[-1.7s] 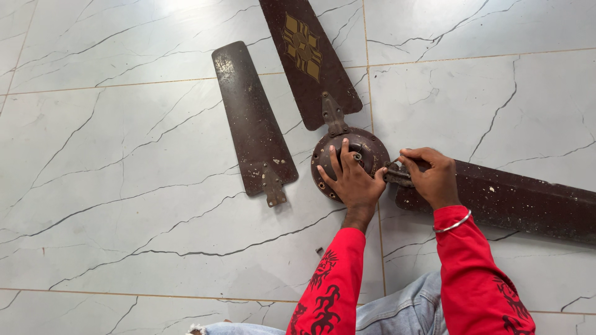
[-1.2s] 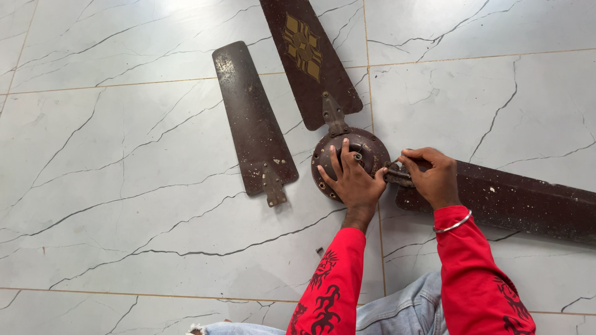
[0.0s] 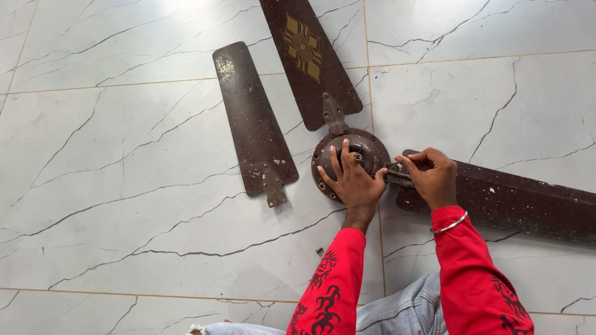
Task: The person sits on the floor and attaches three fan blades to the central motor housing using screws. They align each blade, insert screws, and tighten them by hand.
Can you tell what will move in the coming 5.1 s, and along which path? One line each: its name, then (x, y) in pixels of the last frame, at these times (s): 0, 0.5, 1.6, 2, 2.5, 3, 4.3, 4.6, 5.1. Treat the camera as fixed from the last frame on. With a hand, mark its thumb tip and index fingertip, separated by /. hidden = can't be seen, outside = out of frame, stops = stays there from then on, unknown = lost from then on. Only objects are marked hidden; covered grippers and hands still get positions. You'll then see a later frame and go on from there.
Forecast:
small metal hex key: (394, 163) (395, 163) (396, 163) (396, 162) (393, 164) (395, 163) (407, 167) stops
right hand: (400, 158)/(411, 160) (398, 158)/(407, 157) (401, 159)/(409, 160) (403, 160)/(406, 155) (396, 157)/(405, 157) (400, 160)/(404, 155) (419, 166)/(420, 162) (412, 170)/(416, 166) (410, 165)/(418, 163)

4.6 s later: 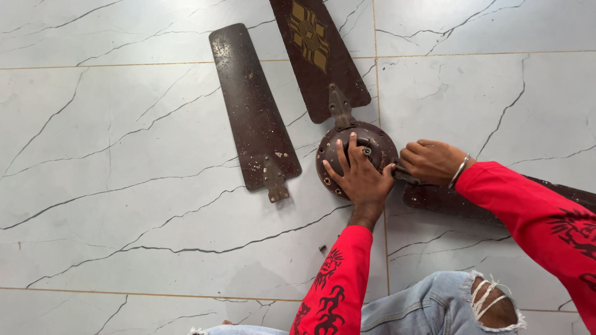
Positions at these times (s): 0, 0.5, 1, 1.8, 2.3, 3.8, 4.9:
brown fan motor housing with attached gold-patterned blade: (358, 158) (359, 159) (360, 158) (363, 158) (363, 159) (367, 160) (369, 162)
left hand: (391, 166)/(360, 144) (393, 167)/(366, 146) (395, 167)/(367, 147) (399, 167)/(368, 145) (397, 167)/(369, 145) (402, 169)/(374, 146) (406, 171)/(375, 148)
right hand: (412, 165)/(416, 161) (408, 160)/(415, 158) (414, 165)/(415, 160) (415, 164)/(418, 160) (408, 161)/(409, 170) (410, 160)/(422, 162) (430, 171)/(430, 167)

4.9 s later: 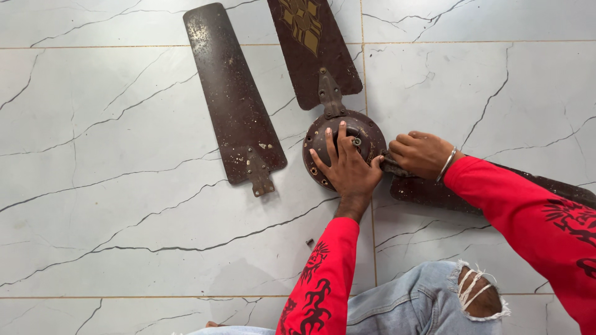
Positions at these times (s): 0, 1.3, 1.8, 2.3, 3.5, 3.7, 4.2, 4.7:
brown fan motor housing with attached gold-patterned blade: (345, 149) (343, 148) (344, 148) (346, 148) (328, 109) (344, 102) (345, 114) (338, 126)
brown paint-speckled fan blade: (508, 171) (508, 171) (508, 171) (508, 171) (513, 135) (527, 128) (519, 135) (493, 160)
small metal hex key: hidden hidden (394, 154) hidden hidden (394, 204) (347, 229) (348, 232)
small dark screw: (310, 243) (310, 243) (310, 243) (310, 243) (310, 243) (310, 243) (310, 243) (353, 225)
left hand: (380, 157)/(351, 134) (378, 157)/(351, 135) (379, 159)/(355, 138) (379, 157)/(353, 132) (357, 107)/(320, 81) (355, 93)/(339, 69) (352, 112)/(340, 86) (347, 119)/(337, 98)
right hand: (401, 157)/(402, 153) (391, 155)/(399, 150) (397, 154)/(404, 156) (392, 160)/(398, 149) (406, 195)/(403, 199) (386, 209)/(387, 202) (341, 226)/(342, 222) (340, 230)/(342, 223)

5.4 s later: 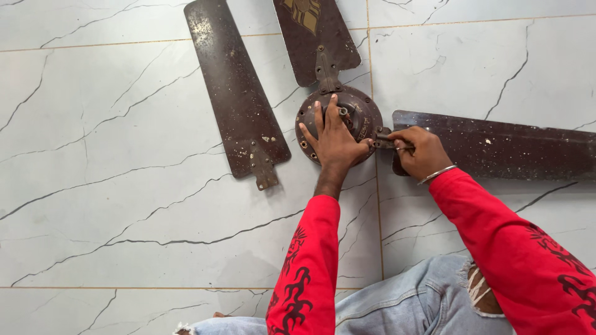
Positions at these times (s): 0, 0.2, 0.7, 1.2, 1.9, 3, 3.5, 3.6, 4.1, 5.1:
brown paint-speckled fan blade: (501, 150) (504, 154) (499, 162) (496, 165) (480, 161) stops
small metal hex key: (406, 149) (422, 134) (414, 127) (411, 126) hidden (408, 154) (401, 159) stops
left hand: (371, 145)/(334, 96) (370, 150)/(334, 99) (370, 149)/(335, 100) (371, 145)/(334, 101) (376, 144)/(341, 103) stops
right hand: (397, 142)/(392, 137) (423, 118)/(415, 116) (417, 110)/(413, 111) (418, 110)/(414, 111) (383, 143)/(384, 133) (392, 150)/(389, 138) (389, 145)/(389, 138) (389, 144)/(391, 137) (392, 145)/(390, 140) (398, 146)/(387, 137)

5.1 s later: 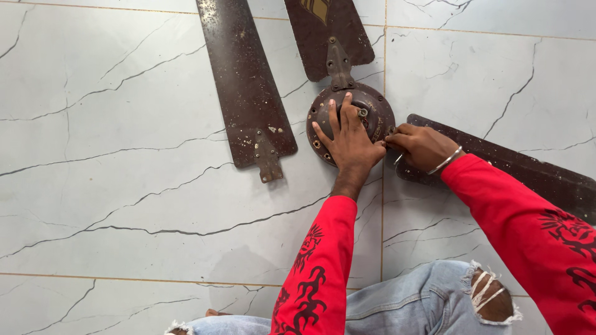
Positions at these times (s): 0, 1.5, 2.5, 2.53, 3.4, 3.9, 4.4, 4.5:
small metal hex key: (399, 159) (407, 158) (406, 145) (405, 145) (405, 143) (405, 143) hidden hidden
right hand: (398, 148)/(388, 138) (394, 149)/(402, 138) (413, 146)/(412, 140) (412, 146)/(410, 140) (406, 147)/(409, 140) (403, 143)/(414, 140) (406, 146)/(409, 140) (409, 147)/(408, 141)

